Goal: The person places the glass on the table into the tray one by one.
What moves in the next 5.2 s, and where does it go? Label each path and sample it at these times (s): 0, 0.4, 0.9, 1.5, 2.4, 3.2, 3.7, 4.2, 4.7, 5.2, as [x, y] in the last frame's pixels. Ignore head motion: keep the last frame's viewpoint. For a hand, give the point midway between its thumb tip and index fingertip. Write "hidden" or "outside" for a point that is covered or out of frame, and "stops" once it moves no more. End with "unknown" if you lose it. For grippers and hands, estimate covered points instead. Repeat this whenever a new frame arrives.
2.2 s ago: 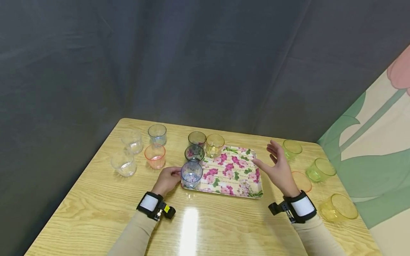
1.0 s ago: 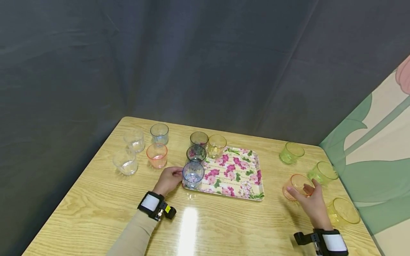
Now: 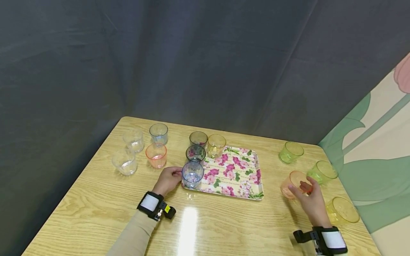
pink glass: [295, 185] [289, 177] [267, 165] [244, 160] [222, 161] [218, 160] stops
right hand: [305, 180] [296, 173] [272, 162] [249, 158] [225, 159] [221, 159] [220, 159] [220, 159] [219, 159] [223, 160]

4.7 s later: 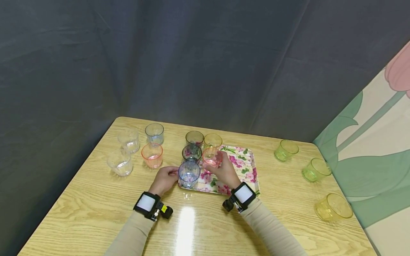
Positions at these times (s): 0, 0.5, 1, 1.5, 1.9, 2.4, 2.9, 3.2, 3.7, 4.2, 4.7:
yellow glass: [333, 208] [333, 208] [333, 208] [333, 208] [333, 208] [333, 208] [333, 208] [330, 208] [329, 207] [314, 198] [290, 184]
right hand: [216, 158] [220, 159] [248, 160] [298, 167] [344, 177] [354, 196] [347, 200] [341, 202] [340, 202] [328, 193] [298, 180]

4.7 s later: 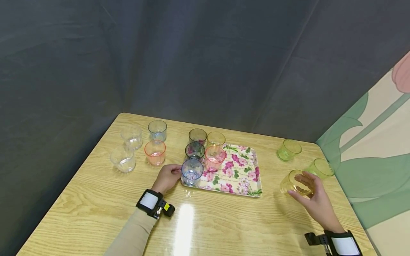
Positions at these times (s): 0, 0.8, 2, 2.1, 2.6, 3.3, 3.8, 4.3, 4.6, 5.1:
yellow glass: [297, 184] [251, 172] [220, 175] [219, 175] [215, 175] stops
right hand: [301, 181] [252, 170] [220, 175] [219, 175] [217, 176] [215, 177] [224, 170] [258, 170] [269, 184] [266, 193]

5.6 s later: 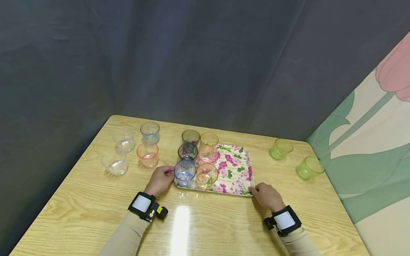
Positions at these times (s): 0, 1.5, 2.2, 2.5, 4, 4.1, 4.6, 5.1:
clear glass: [115, 164] [115, 164] [115, 164] [115, 164] [114, 166] [115, 166] [118, 163] [128, 161]
left hand: [179, 172] [149, 143] [102, 146] [107, 153] [117, 159] [117, 160] [122, 159] [135, 158]
right hand: [258, 194] [258, 194] [258, 194] [257, 194] [257, 194] [257, 194] [257, 193] [269, 166]

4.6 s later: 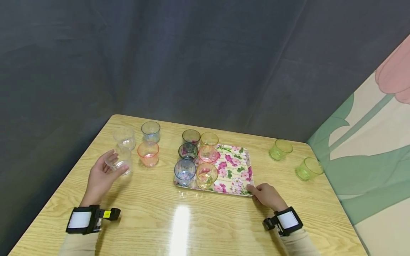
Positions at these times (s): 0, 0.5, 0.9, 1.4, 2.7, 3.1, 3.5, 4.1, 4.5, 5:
clear glass: [119, 161] [130, 159] [152, 162] [192, 178] [210, 191] [213, 189] [229, 184] [244, 167] [243, 157] [233, 153]
left hand: [123, 157] [136, 157] [158, 163] [196, 179] [204, 187] [193, 181] [173, 169] [179, 179] stops
right hand: [256, 193] [268, 166] [261, 157] [239, 164] [219, 187] [223, 185] [237, 179] [248, 166] [248, 155] [238, 152]

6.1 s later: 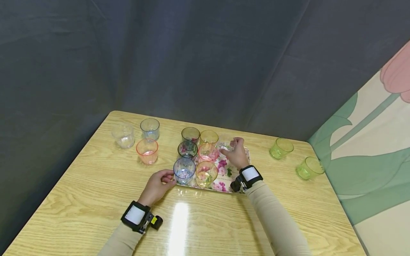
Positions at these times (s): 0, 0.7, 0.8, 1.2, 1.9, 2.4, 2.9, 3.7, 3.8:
right hand: [232, 144] [234, 145] [236, 144] [244, 147] [258, 175] [256, 190] stops

